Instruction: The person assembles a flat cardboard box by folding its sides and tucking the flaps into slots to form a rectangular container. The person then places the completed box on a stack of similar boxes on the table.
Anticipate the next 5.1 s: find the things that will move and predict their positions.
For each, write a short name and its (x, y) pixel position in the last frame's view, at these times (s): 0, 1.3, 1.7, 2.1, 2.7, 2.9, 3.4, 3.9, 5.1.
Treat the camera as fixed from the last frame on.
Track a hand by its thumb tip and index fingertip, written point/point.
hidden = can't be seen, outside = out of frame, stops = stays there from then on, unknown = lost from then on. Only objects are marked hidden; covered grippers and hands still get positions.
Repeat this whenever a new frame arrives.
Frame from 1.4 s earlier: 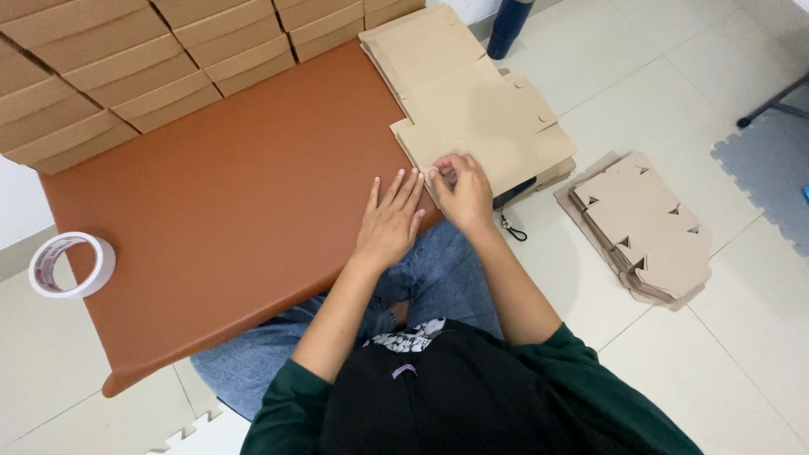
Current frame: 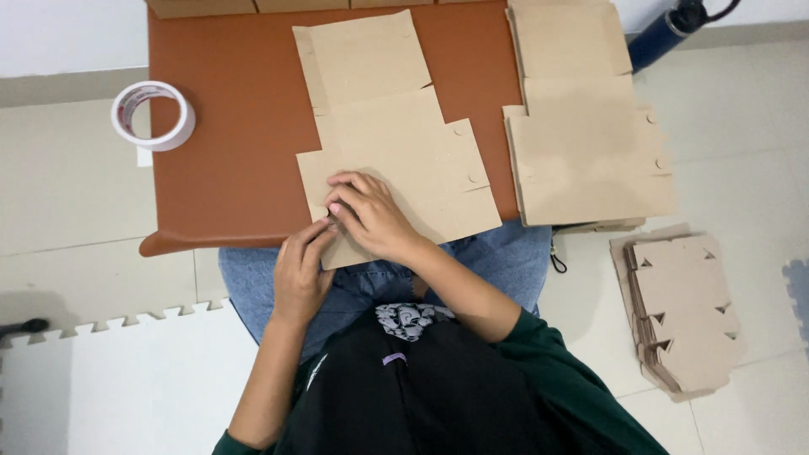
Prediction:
brown cardboard box blank: (386, 142) (388, 116) (390, 118) (389, 120) (392, 145) (393, 163) (386, 135) stops
left hand: (336, 248)/(335, 230) (310, 187)/(328, 167) (308, 186)/(326, 160) (356, 245)/(335, 164) (348, 244)/(349, 187) (323, 233)/(341, 217) (326, 157)/(302, 141) (315, 157)/(306, 138) (376, 181)/(359, 151)
right hand: (333, 209)/(330, 207) (315, 228)/(325, 172) (382, 220)/(391, 171) (428, 222)/(447, 158) (448, 240)/(443, 181) (499, 224)/(460, 206) (461, 149)/(490, 107) (367, 166)/(381, 123) (405, 194)/(419, 181)

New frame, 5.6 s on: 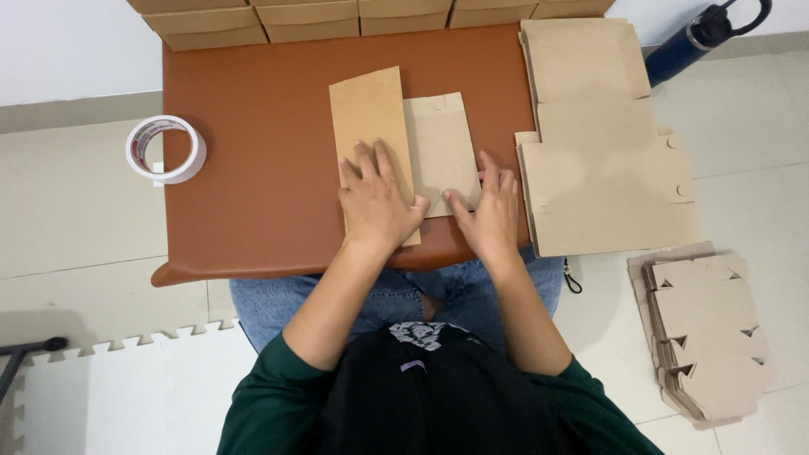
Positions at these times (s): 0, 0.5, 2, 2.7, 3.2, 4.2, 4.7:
brown cardboard box blank: (402, 154) (378, 168) (338, 186) (340, 184) (339, 186) (365, 174) (365, 173)
left hand: (421, 203)/(376, 144) (312, 228)/(276, 170) (330, 239)/(308, 195) (324, 236)/(304, 192) (323, 236)/(314, 189) (325, 235)/(325, 197) (323, 235)/(325, 201)
right hand: (448, 195)/(483, 156) (466, 164)/(494, 125) (346, 169)/(360, 121) (349, 245)/(330, 214) (375, 222)/(362, 195) (446, 164)/(460, 131) (434, 111)/(432, 83)

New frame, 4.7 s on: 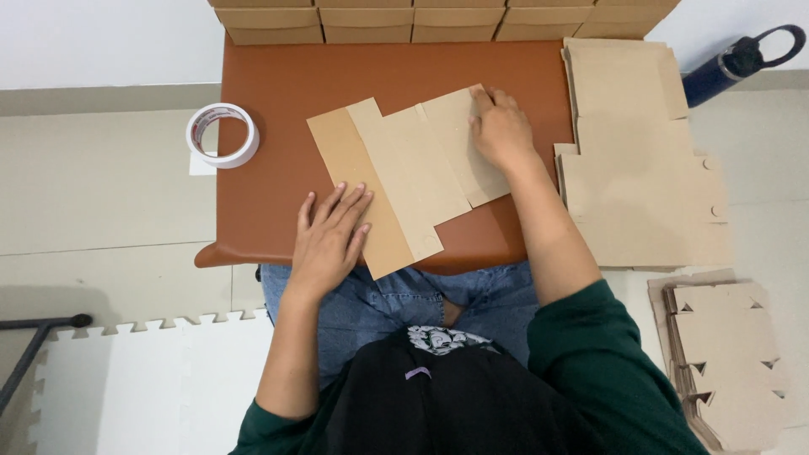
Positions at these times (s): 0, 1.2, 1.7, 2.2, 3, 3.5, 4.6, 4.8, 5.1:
brown cardboard box blank: (407, 171) (441, 123) (432, 130) (435, 132) (429, 133) (428, 134) (418, 130) stops
left hand: (366, 225)/(370, 193) (398, 187)/(404, 162) (410, 241)/(404, 226) (454, 243)/(437, 193) (451, 223)/(450, 206) (452, 222)/(452, 183) stops
right hand: (476, 117)/(475, 90) (507, 188)/(502, 164) (519, 229)/(514, 204) (471, 253)/(486, 212) (477, 204)/(522, 173) (478, 196)/(523, 154) (456, 134)/(472, 117) (454, 133)/(485, 112) (455, 126)/(468, 108)

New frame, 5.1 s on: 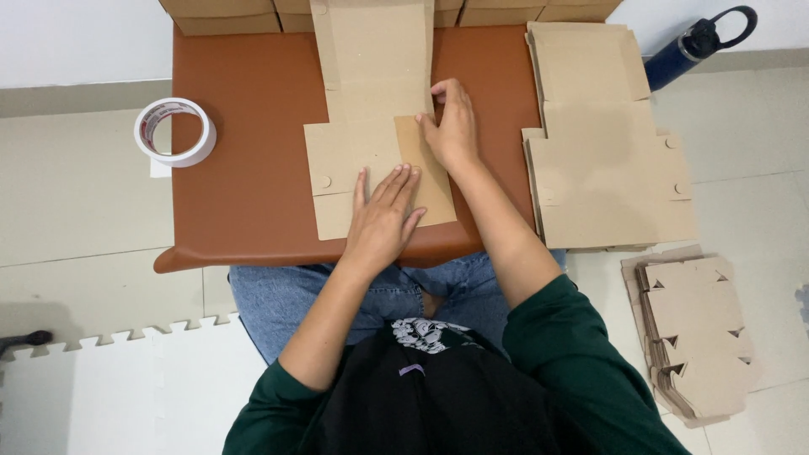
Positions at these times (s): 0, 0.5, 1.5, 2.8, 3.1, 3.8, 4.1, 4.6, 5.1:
brown cardboard box blank: (382, 120) (378, 120) (373, 126) (372, 168) (371, 166) (389, 138) (388, 141) stops
left hand: (424, 210)/(417, 170) (424, 210)/(418, 171) (420, 219)/(426, 206) (418, 268)/(432, 253) (430, 271)/(433, 250) (385, 246)/(342, 212) (387, 277)/(342, 244) (400, 243)/(399, 214) (392, 224)/(328, 183)
right hand: (421, 116)/(433, 96) (404, 105)/(406, 96) (409, 122)/(413, 97) (385, 92)/(399, 60) (406, 89)/(407, 77) (425, 260)/(425, 230) (424, 252)/(412, 232) (415, 262)/(404, 236) (412, 262)/(403, 237)

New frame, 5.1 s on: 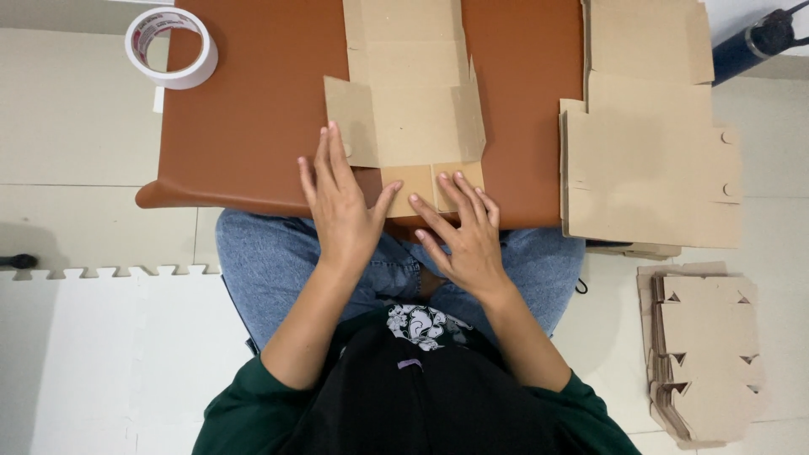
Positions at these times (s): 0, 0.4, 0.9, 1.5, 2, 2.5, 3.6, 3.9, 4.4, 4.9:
brown cardboard box blank: (411, 91) (416, 85) (413, 88) (416, 87) (417, 86) (418, 87) (421, 82) (421, 86) (422, 77) (427, 81)
left hand: (399, 185)/(332, 125) (415, 189)/(405, 153) (398, 159)/(395, 128) (398, 136)/(405, 101) (400, 95)/(383, 59) (390, 87)/(384, 56) (408, 20)/outside (398, 56)/(373, 8) (390, 115)/(364, 61) (395, 197)/(408, 142)
right hand: (416, 230)/(409, 200) (414, 225)/(416, 182) (406, 199)/(402, 159) (405, 199)/(403, 161) (406, 200)/(404, 161) (405, 199)/(405, 158) (404, 199)/(406, 159) (405, 202)/(406, 161) (423, 210)/(431, 166) (511, 185)/(527, 169)

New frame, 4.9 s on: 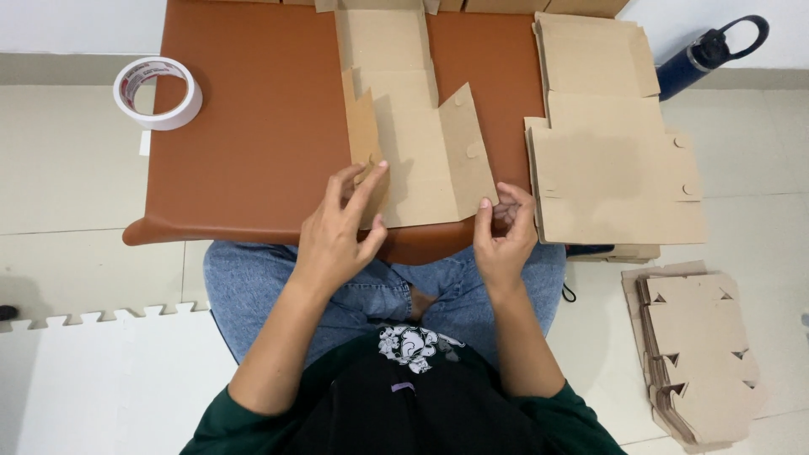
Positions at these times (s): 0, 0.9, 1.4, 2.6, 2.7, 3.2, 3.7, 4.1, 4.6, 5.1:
brown cardboard box blank: (402, 111) (378, 136) (379, 134) (367, 135) (367, 135) (367, 133) (363, 132) (361, 134) (366, 141) (377, 139)
left hand: (380, 219)/(388, 166) (414, 209)/(429, 175) (418, 212)/(419, 214) (440, 216)/(432, 227) (439, 214)/(431, 223) (437, 212)/(427, 221) (436, 211)/(433, 215) (423, 214)/(425, 221) (322, 214)/(334, 220) (396, 242)/(384, 233)
right hand: (488, 200)/(502, 185) (522, 163)/(504, 152) (480, 214)/(489, 216) (450, 204)/(446, 209) (449, 205)/(445, 208) (448, 203)/(445, 208) (448, 203)/(446, 206) (459, 172)/(440, 175) (469, 201)/(459, 206) (475, 207)/(441, 194)

